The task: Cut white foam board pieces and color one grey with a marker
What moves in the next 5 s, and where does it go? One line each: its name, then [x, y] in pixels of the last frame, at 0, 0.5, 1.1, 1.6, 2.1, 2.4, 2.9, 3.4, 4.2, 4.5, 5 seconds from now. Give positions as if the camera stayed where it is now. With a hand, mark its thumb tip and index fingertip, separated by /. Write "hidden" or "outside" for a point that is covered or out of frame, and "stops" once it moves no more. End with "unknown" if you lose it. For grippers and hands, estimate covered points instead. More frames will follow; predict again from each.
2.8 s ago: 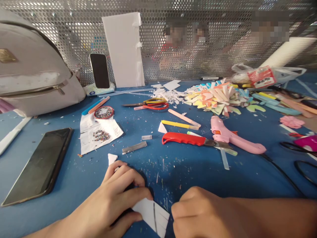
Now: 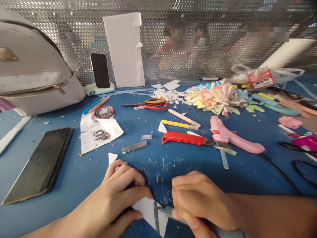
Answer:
grey marker: [203, 223] [204, 225] [206, 226] [204, 223] [184, 227] [172, 230] [207, 226] [204, 216] [201, 213] [193, 200] [189, 198]
right hand: [185, 213]/[194, 234] [182, 212]/[191, 227] [186, 219]/[198, 237] [182, 213]/[191, 227] outside [188, 230]/outside [187, 223]/[200, 236] [178, 204]/[191, 222] [180, 201]/[191, 221] [173, 187]/[184, 212] [167, 188]/[182, 212]

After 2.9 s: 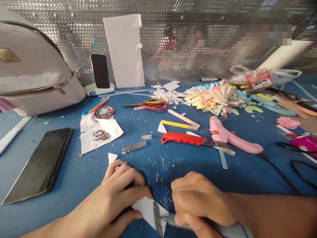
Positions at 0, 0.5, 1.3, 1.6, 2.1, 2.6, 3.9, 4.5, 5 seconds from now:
grey marker: [206, 225] [202, 215] [200, 212] [192, 199] [188, 198] [183, 199] [187, 210] [180, 206] [178, 204]
left hand: [136, 199]/[153, 200] [136, 199]/[153, 200] [137, 200]/[153, 199] [138, 200]/[153, 199] [139, 202]/[153, 200] stops
right hand: [186, 222]/[199, 235] [178, 203]/[190, 221] [180, 201]/[190, 221] [172, 187]/[183, 211] [166, 187]/[181, 211] [163, 192]/[178, 213] [162, 212]/[176, 220] [163, 222]/[172, 223] [164, 217]/[170, 220]

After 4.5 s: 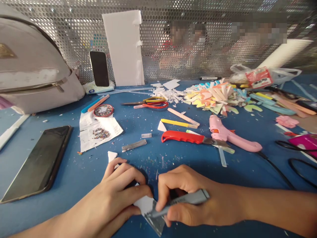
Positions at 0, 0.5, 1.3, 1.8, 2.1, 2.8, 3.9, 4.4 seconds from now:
grey marker: [179, 204] [178, 201] [183, 201] [179, 199] [186, 202] [187, 198] [187, 192] [186, 189]
right hand: [163, 219]/[171, 220] [164, 214]/[170, 217] [163, 204]/[171, 216] [164, 197]/[173, 212] [164, 196]/[174, 212] [163, 185]/[176, 209] [166, 176]/[177, 205] [166, 174]/[178, 203]

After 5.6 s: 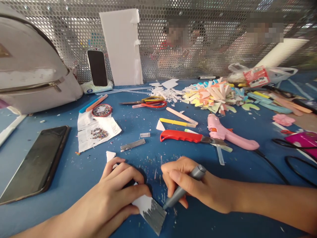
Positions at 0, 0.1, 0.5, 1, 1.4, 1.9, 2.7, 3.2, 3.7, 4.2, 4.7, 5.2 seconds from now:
left hand: [138, 198]/[152, 197] [138, 199]/[152, 197] [140, 198]/[153, 193] [138, 198]/[151, 198] [139, 198]/[151, 198] [139, 199]/[151, 198] [139, 198]/[151, 194] [142, 202]/[148, 192] [143, 207]/[148, 191] [145, 205]/[147, 194] stops

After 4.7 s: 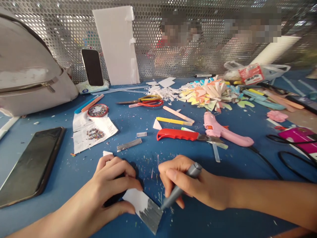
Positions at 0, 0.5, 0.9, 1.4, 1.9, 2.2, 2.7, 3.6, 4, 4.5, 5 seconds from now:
grey marker: [181, 186] [179, 184] [180, 197] [170, 194] [170, 194] [169, 193] [170, 191] [178, 192] [179, 192] [178, 190] [176, 190]
white foam board strip with grey shading: [144, 209] [144, 210] [146, 216] stops
left hand: [141, 207]/[143, 193] [140, 206]/[144, 193] [142, 216]/[145, 199] [144, 218]/[145, 199] stops
right hand: [161, 172]/[174, 199] [161, 171]/[174, 199] [162, 193]/[172, 205] [156, 202]/[164, 206] [156, 206]/[164, 209] [155, 197]/[165, 205] [155, 195]/[165, 204] [157, 184]/[170, 205] [156, 180]/[170, 204] [158, 177]/[172, 204] [160, 183]/[166, 202]

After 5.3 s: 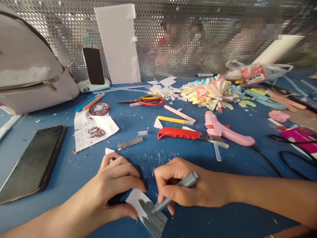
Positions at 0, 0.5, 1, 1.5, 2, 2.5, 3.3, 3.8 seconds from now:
grey marker: [176, 192] [176, 193] [176, 193] [176, 193] [179, 186] [183, 204] [171, 201] [173, 203]
left hand: [144, 216]/[146, 192] [139, 207]/[145, 194] [129, 198]/[141, 188] [126, 195]/[141, 191] [133, 203]/[145, 197] [132, 201]/[144, 199] [133, 201]/[145, 197] [135, 202]/[144, 199]
right hand: [157, 197]/[167, 205] [158, 192]/[167, 204] [160, 192]/[167, 205] [160, 193]/[167, 204] [162, 180]/[171, 196] [164, 210]/[174, 217] outside/[160, 214] outside/[159, 223]

